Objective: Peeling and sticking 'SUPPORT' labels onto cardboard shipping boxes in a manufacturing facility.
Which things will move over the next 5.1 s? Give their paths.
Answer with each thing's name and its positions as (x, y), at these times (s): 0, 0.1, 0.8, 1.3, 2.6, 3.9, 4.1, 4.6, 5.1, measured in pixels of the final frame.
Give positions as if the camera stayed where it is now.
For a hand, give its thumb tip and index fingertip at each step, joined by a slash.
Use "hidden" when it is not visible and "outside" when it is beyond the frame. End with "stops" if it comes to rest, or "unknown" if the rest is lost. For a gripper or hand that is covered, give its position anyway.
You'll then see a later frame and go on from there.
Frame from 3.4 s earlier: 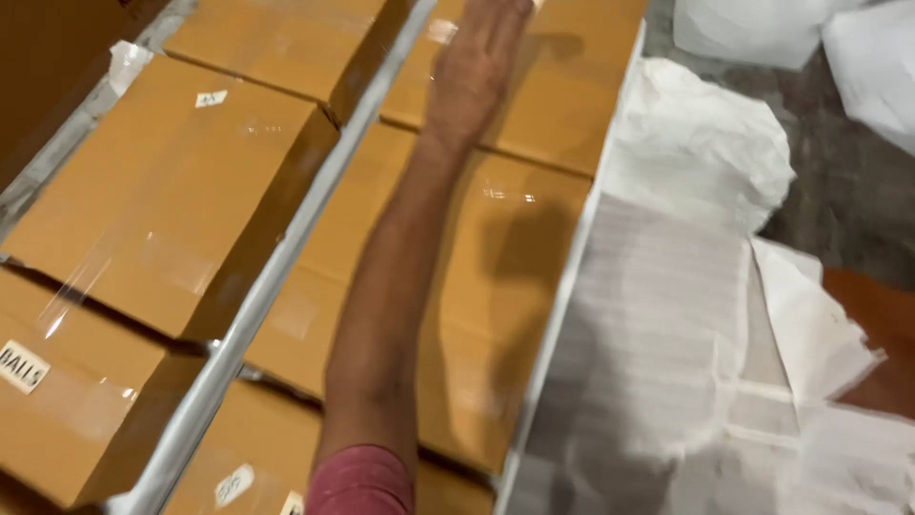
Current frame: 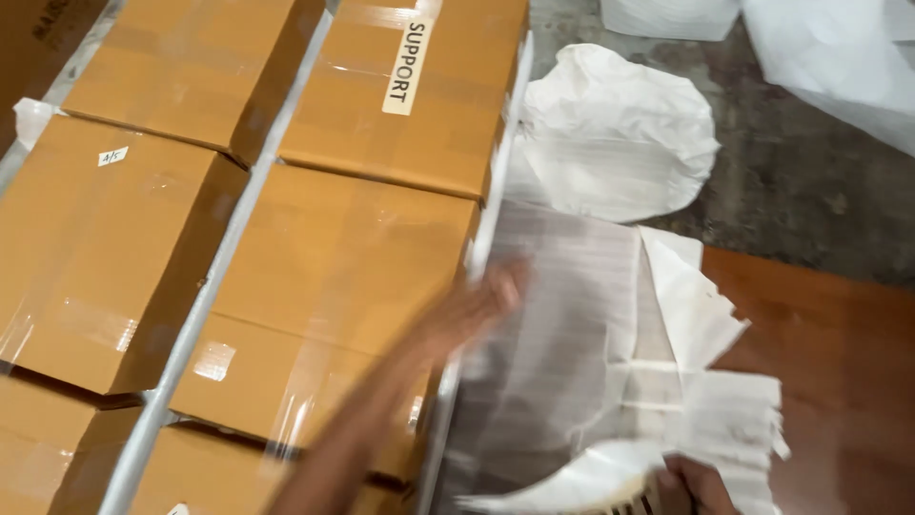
SUPPORT label sheet with white backing: hidden (622, 512) outside hidden hidden outside outside outside outside
left hand: (520, 302)/(519, 262) outside/(633, 446) outside unknown

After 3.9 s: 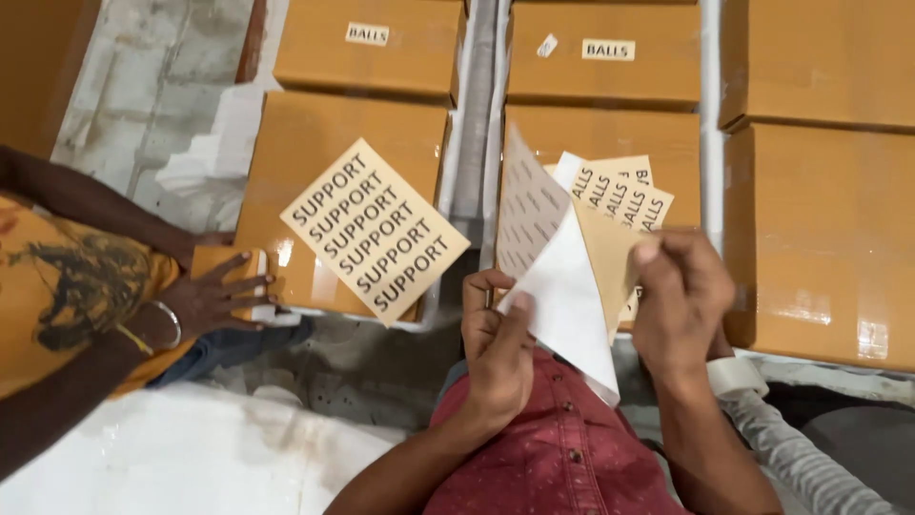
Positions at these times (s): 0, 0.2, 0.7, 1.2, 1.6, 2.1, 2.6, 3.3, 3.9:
SUPPORT label sheet with white backing: (565, 265) (535, 246) (619, 222) (637, 226) (629, 228) (660, 220) (637, 246) (644, 270) (657, 275)
SUPPORT label strip: hidden hidden (679, 228) (708, 230) (713, 234) (739, 222) (725, 262) (751, 276) (792, 261)
SUPPORT label strip: hidden hidden (633, 219) (659, 223) (668, 227) (690, 217) (678, 249) (683, 265) (696, 263)
left hand: (511, 294)/(514, 276) (492, 256)/(542, 257) (586, 278)/(600, 278) (643, 289)/(653, 287) (657, 299)/(662, 310) (650, 308)/(654, 317) (650, 289)/(652, 313) (645, 299)/(662, 307) (633, 308)/(641, 326)
right hand: (656, 244)/(649, 239) (582, 294)/(584, 278) (646, 306)/(637, 300) (691, 304)/(683, 291) (705, 315)/(697, 297) (712, 302)/(712, 303) (715, 290)/(711, 282) (790, 257)/(780, 276) (856, 239)/(827, 260)

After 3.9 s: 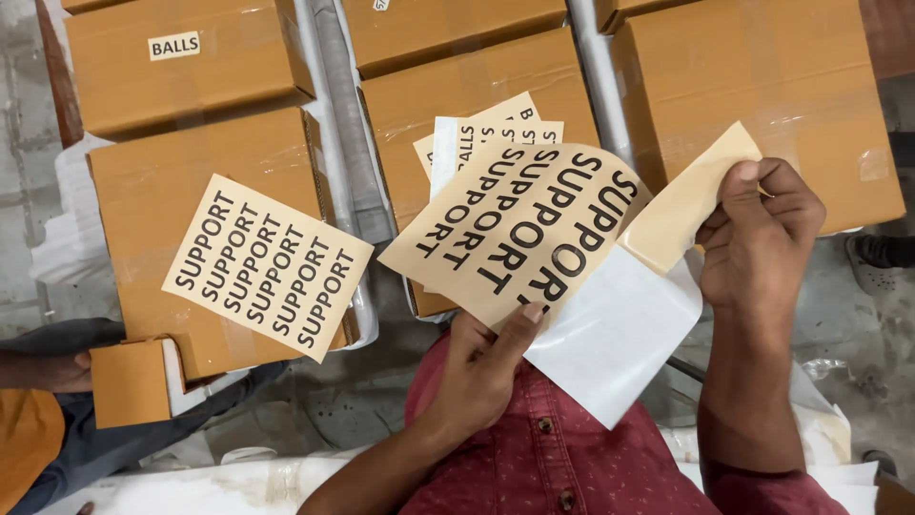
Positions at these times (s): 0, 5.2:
SUPPORT label strip: (691, 197) outside
right hand: (747, 157)/(725, 187) outside

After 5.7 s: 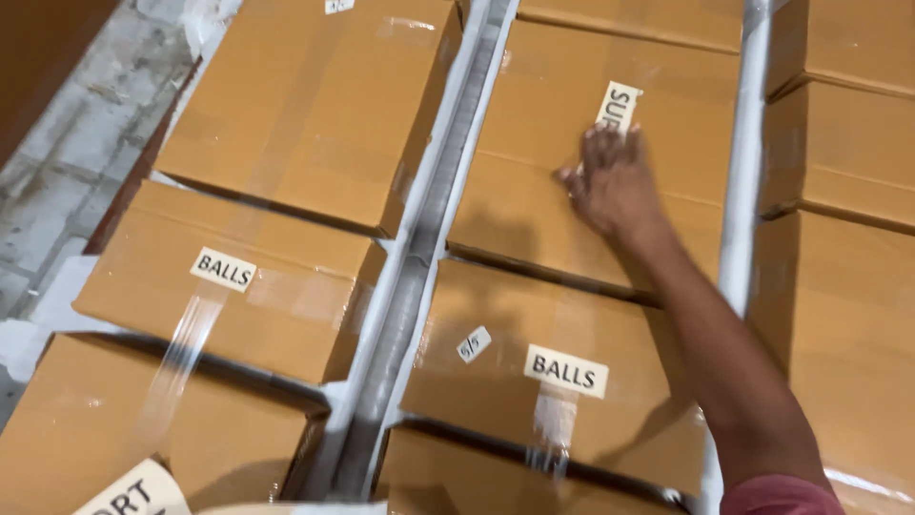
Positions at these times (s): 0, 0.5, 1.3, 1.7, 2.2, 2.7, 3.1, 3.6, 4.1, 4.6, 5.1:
SUPPORT label sheet with white backing: (293, 509) outside outside outside outside outside outside outside outside outside outside
SUPPORT label strip: (609, 132) (617, 149) hidden hidden hidden hidden hidden hidden hidden hidden hidden
left hand: (335, 506)/(315, 466) outside outside outside outside outside outside unknown
right hand: (565, 164)/(594, 127) (567, 268)/(571, 235) outside outside outside unknown

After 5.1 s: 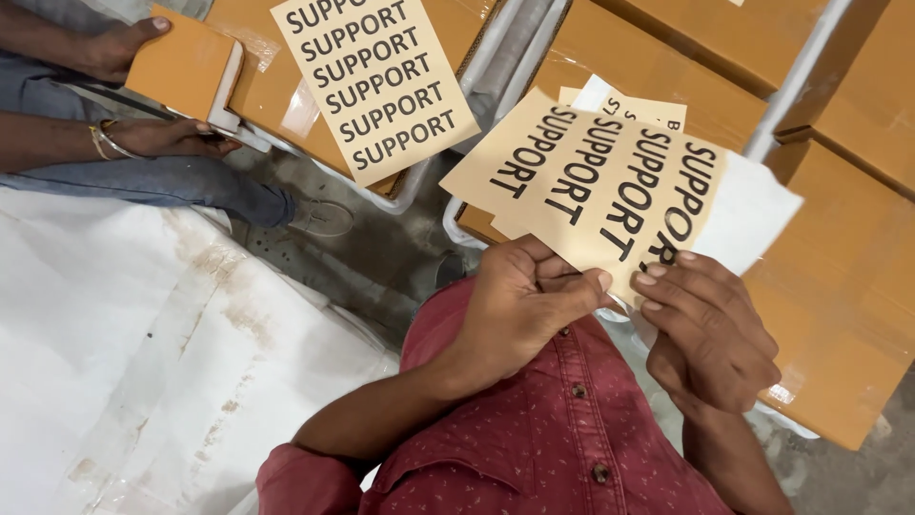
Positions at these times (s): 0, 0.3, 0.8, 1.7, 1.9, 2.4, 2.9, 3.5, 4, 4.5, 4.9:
SUPPORT label sheet with white backing: (615, 193) (582, 171) (589, 151) (580, 231) (585, 230) (595, 244) (582, 253) (494, 203) (514, 248) (530, 282) (634, 299)
SUPPORT label strip: (686, 207) (674, 199) (681, 213) (666, 228) (694, 230) (734, 206) (765, 190) outside outside (879, 271) (877, 279)
SUPPORT label strip: (636, 193) (641, 185) (653, 187) (615, 204) (622, 206) (621, 207) (590, 213) (484, 161) (500, 208) (513, 244) (625, 267)
left hand: (600, 280)/(612, 252) (606, 284)/(614, 260) (606, 287)/(614, 259) (582, 236)/(594, 216) (579, 245)/(590, 230) (562, 252)/(570, 247) (530, 245)/(541, 247) (444, 197)/(454, 172) unknown
right hand: (655, 294)/(653, 300) (669, 284)/(664, 295) (705, 268)/(711, 264) (699, 240)/(707, 237) (744, 225)/(749, 221) (796, 186)/(782, 178) (852, 169)/(830, 169) outside outside (859, 309)/(864, 287) (847, 315)/(857, 294)

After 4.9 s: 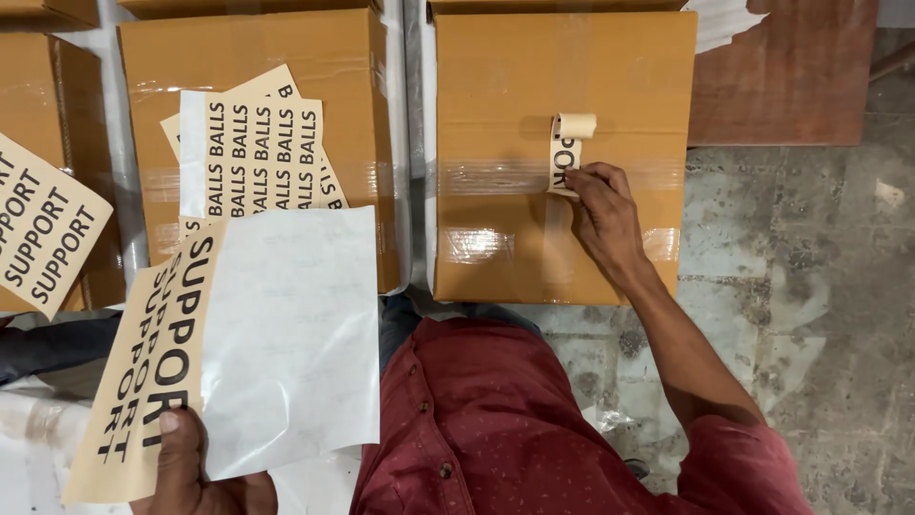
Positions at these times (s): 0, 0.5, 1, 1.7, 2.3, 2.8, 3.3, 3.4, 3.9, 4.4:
SUPPORT label sheet with white backing: (236, 351) (241, 355) (248, 364) (323, 310) (262, 320) (240, 298) (179, 279) (159, 277) (192, 282) (229, 286)
SUPPORT label strip: (568, 153) (570, 174) (569, 157) (555, 155) stops
SUPPORT label strip: (183, 336) (189, 343) (198, 346) (341, 283) (288, 302) (279, 282) (213, 286) (195, 285) (221, 295) (266, 308)
left hand: (171, 409)/(185, 388) (176, 417)/(185, 384) (189, 425)/(177, 386) (393, 401)/(369, 328) (340, 387)/(353, 350) (315, 382)/(336, 345) (181, 377)/(217, 348) (162, 385)/(195, 343) (206, 376)/(222, 339) (238, 361)/(258, 345)
right hand: (580, 198)/(567, 176) (564, 231)/(570, 202) (562, 128)/(577, 85) (368, 391)/(310, 362) (308, 395)/(245, 390) (270, 335)/(268, 325) (239, 383)/(215, 400) (234, 386)/(208, 401) (216, 404)/(215, 420) (247, 416)/(223, 421)

